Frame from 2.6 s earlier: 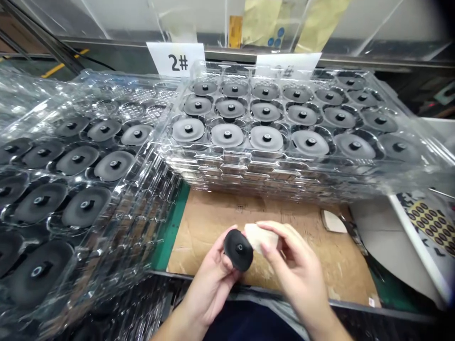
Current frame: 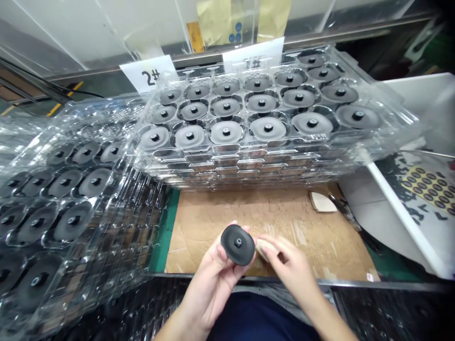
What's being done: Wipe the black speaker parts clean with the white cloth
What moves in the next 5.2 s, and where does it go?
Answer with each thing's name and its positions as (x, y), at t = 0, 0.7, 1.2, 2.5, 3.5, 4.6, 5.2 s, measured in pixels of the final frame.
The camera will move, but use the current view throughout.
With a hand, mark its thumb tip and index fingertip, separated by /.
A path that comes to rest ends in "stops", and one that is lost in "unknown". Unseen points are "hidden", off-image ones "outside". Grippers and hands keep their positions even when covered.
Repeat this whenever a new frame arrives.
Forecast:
white wedge-shaped wiping cloth: (264, 249) (207, 298) (251, 254) (228, 259) (217, 300) (260, 254) (249, 270)
black oval speaker part: (237, 244) (216, 259) (227, 262) (229, 257) (222, 264) (224, 304) (217, 311)
left hand: (224, 242)/(234, 224) (217, 263)/(213, 230) (218, 270)/(219, 228) (210, 258)/(218, 228) (220, 264)/(226, 233) (225, 318)/(232, 260) (214, 315)/(231, 262)
right hand: (264, 247)/(257, 240) (219, 293)/(200, 277) (258, 270)/(243, 258) (257, 274)/(228, 269) (228, 298)/(205, 286) (267, 256)/(258, 248) (220, 331)/(190, 327)

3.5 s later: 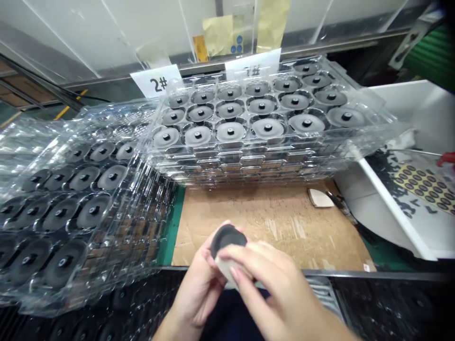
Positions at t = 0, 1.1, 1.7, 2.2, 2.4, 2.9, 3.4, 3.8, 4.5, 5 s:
white wedge-shaped wiping cloth: (227, 268) (262, 242) (253, 253) (239, 267) (246, 284) (279, 249) (228, 292) (228, 230) (232, 262) (178, 288)
black oval speaker part: (229, 246) (233, 272) (226, 280) (224, 261) (226, 257) (230, 256) (222, 264) (228, 271) (234, 282) (224, 265)
left hand: (228, 244)/(231, 221) (234, 281)/(238, 239) (225, 280)/(237, 243) (228, 281)/(222, 233) (236, 274)/(223, 228) (222, 269)/(225, 228) (228, 272)/(226, 233) (233, 273)/(236, 246) (243, 282)/(245, 251) (214, 269)/(218, 240)
right hand: (236, 267)/(216, 258) (269, 243)/(260, 238) (232, 284)/(206, 285) (249, 284)/(239, 257) (253, 288)/(238, 268) (281, 253)/(270, 229) (237, 286)/(218, 282) (244, 234)/(224, 232) (237, 265)/(217, 272) (203, 287)/(189, 294)

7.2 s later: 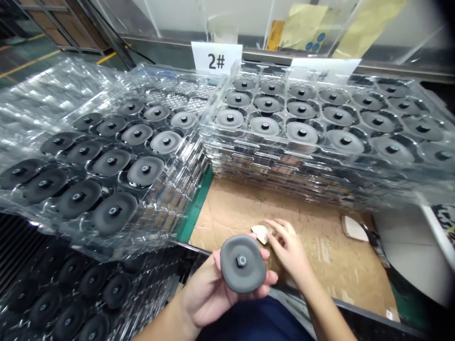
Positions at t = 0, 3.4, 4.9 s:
black oval speaker part: (242, 263) (358, 86) (358, 86)
right hand: (268, 233)/(262, 223) (294, 224)/(284, 221) (300, 302)/(265, 271)

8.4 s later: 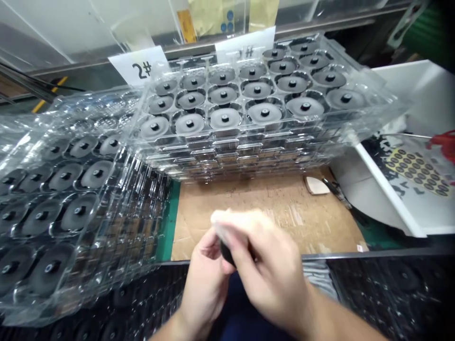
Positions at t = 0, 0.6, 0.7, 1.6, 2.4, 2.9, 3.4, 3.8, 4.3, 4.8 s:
white wedge-shaped wiping cloth: (222, 225) (259, 247) (249, 267) (254, 232) (231, 270) (268, 232) (258, 242) (210, 234) (227, 238) (261, 229)
black oval speaker part: (228, 252) (236, 247) (235, 247) (221, 229) (229, 249) (226, 235) (234, 236) (235, 246) (236, 263) (231, 257)
left hand: (231, 257)/(227, 216) (230, 278)/(223, 218) (231, 271)/(224, 217) (210, 233)/(211, 210) (228, 248)/(228, 218) (206, 238)/(224, 213) (225, 244)/(232, 215) (235, 252)/(237, 226) (236, 274)/(252, 247) (216, 275)/(237, 229)
right hand: (240, 244)/(223, 228) (269, 270)/(253, 254) (270, 271)/(254, 252) (257, 229)/(251, 225) (245, 271)/(222, 262) (267, 231)/(261, 223) (263, 248)/(251, 230) (236, 251)/(215, 243) (238, 252)/(217, 257) (268, 226)/(260, 220)

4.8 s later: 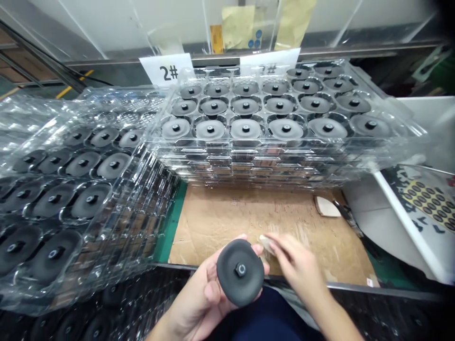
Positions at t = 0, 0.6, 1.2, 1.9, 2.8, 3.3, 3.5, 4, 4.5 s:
white wedge-shaped wiping cloth: (267, 243) (272, 248) (279, 254) (275, 295) (237, 242) stops
black oval speaker part: (240, 272) (258, 293) (259, 267) (251, 280) (182, 294) (197, 290) (200, 302) (260, 319) (386, 337)
left hand: (226, 290)/(246, 242) (259, 301)/(266, 251) (250, 278)/(251, 234) (250, 297)/(247, 244) (157, 286)/(195, 252) (209, 323)/(165, 249) outside/(195, 244) outside/(241, 247) outside/(351, 300)
right hand: (274, 242)/(265, 234) (267, 279)/(244, 266) (284, 256)/(274, 246) (284, 304)/(263, 291) (243, 248)/(236, 241) (218, 290)/(210, 278) (212, 317)/(205, 299) (277, 336)/(280, 332) (413, 332)/(386, 328)

